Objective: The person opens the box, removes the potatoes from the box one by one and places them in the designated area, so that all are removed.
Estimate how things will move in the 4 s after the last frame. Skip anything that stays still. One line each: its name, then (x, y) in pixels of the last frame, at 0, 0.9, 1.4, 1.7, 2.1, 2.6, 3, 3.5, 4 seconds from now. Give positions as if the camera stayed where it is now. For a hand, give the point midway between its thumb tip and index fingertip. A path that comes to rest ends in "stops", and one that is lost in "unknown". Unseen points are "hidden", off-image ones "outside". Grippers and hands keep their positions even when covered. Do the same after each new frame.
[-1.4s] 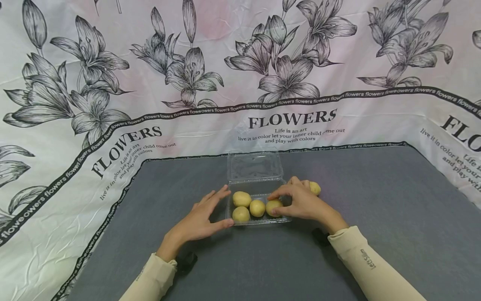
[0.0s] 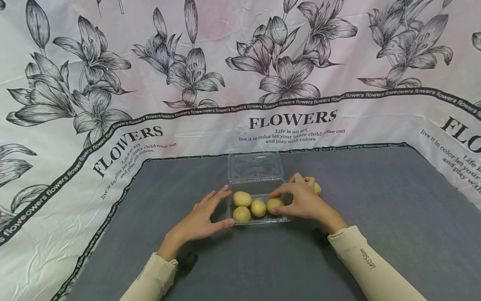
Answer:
small yellow potato: (275, 207) (274, 202) (279, 195) (283, 192) (292, 185) (303, 177) (311, 174) (325, 172) (331, 180)
right hand: (274, 203) (273, 200) (279, 194) (282, 190) (292, 182) (304, 174) (312, 171) (326, 169) (331, 176)

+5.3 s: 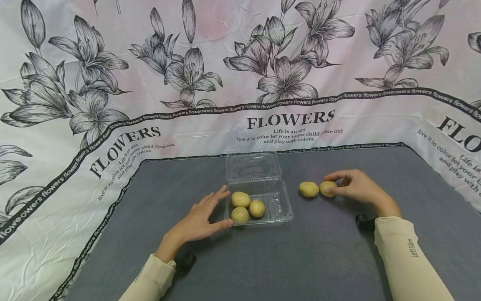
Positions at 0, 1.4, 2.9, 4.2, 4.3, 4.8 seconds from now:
right hand: (327, 184) (326, 180) (290, 178) (260, 204) (259, 204) (257, 207)

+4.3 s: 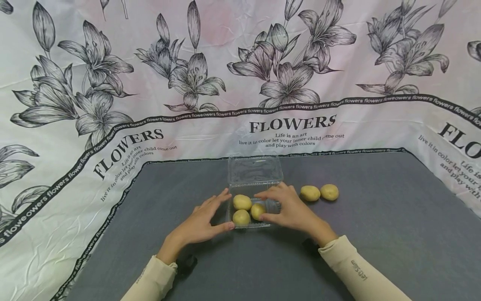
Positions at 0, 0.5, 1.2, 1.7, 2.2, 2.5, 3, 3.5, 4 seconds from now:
small yellow potato: (258, 212) (258, 212) (258, 212) (258, 212) (258, 212) (258, 211) (258, 209) (259, 204) (262, 200)

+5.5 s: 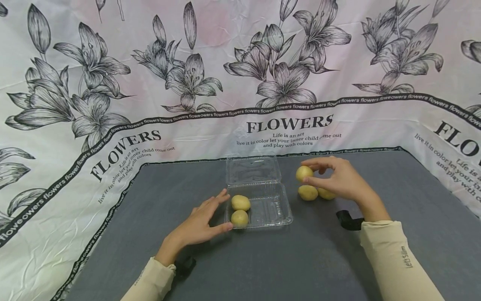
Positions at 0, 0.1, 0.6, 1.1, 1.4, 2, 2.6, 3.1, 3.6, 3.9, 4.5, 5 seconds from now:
small yellow potato: (304, 175) (309, 174) (324, 173) (335, 173) (342, 178) (345, 191) (344, 196) stops
right hand: (304, 172) (309, 172) (324, 169) (334, 170) (341, 174) (344, 186) (342, 191) (342, 192) (341, 191) (338, 183) (326, 174) (317, 174)

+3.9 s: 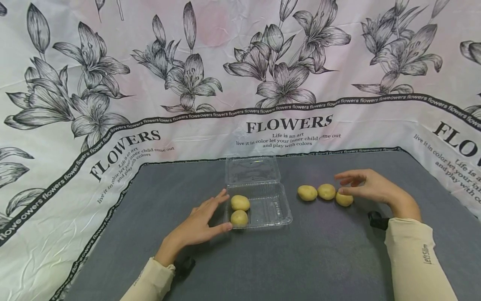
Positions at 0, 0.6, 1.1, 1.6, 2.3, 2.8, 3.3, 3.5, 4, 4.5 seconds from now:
right hand: (338, 183) (325, 174) (316, 174) (309, 175) (304, 176) (283, 187) (267, 196) (264, 197) (254, 197) (246, 197)

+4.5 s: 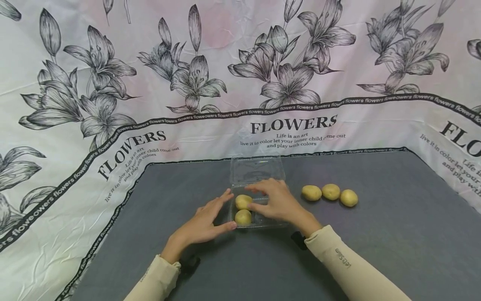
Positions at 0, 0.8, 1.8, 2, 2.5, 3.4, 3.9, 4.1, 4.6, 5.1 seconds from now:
small yellow potato: (243, 202) (243, 202) (244, 202) (243, 202) (244, 202) (244, 202) (246, 202) (247, 201) (248, 200) (253, 196)

